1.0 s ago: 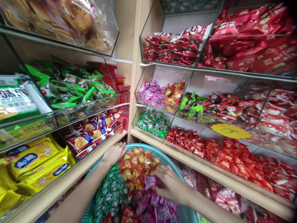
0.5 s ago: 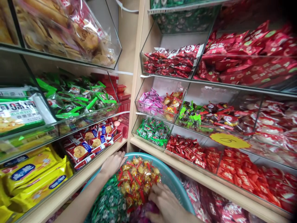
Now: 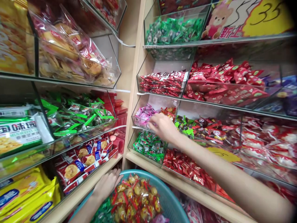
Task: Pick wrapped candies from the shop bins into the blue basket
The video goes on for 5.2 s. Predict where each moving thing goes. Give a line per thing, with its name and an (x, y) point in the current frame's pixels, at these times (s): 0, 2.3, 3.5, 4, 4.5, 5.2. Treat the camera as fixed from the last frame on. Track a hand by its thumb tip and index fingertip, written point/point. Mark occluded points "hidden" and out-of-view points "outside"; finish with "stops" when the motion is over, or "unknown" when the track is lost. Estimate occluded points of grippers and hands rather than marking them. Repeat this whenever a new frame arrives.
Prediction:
blue plastic basket: (132, 204) (133, 198) (127, 212) (129, 198) (132, 189) (130, 190)
handful of purple wrapped candies: hidden (155, 107) (166, 213) hidden hidden hidden
right hand: (150, 123)/(151, 125) (157, 102)/(157, 105) (171, 212)/(169, 215) (161, 173)/(161, 177) (153, 113)/(155, 109) (156, 109)/(155, 109)

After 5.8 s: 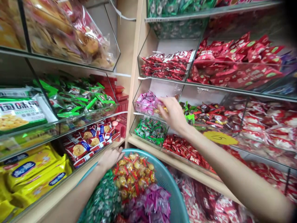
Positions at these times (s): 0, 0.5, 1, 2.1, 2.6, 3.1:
blue plastic basket: (132, 192) (133, 197) (129, 180) hidden (133, 168) hidden
handful of purple wrapped candies: (159, 103) (162, 191) hidden hidden hidden hidden
right hand: (158, 107)/(155, 102) (164, 194)/(160, 193) unknown

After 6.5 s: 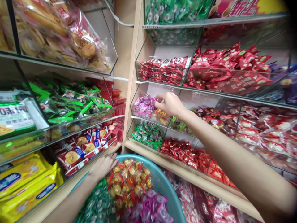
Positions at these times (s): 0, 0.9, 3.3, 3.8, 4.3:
blue plastic basket: (129, 193) (127, 200) (131, 180) (132, 177) (132, 174)
handful of purple wrapped candies: (155, 102) outside hidden hidden hidden
right hand: (156, 103)/(154, 102) outside (155, 110)/(154, 110) (153, 110)/(152, 111) (152, 109)/(153, 111)

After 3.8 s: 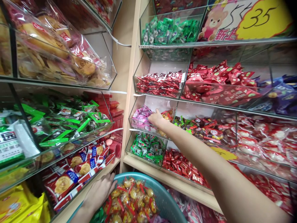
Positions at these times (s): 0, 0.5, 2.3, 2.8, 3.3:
blue plastic basket: (133, 201) (133, 197) hidden hidden outside
right hand: (152, 122)/(151, 122) (151, 121)/(151, 122) (156, 117)/(156, 118) (159, 109)/(157, 108) (157, 108)/(155, 108)

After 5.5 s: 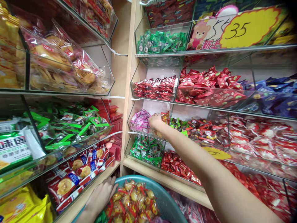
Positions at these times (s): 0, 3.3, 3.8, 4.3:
blue plastic basket: (135, 203) (135, 222) (134, 203) (135, 191)
left hand: (115, 185)/(117, 178) (115, 186)/(115, 179) (116, 189)/(116, 181) (112, 194)/(118, 183)

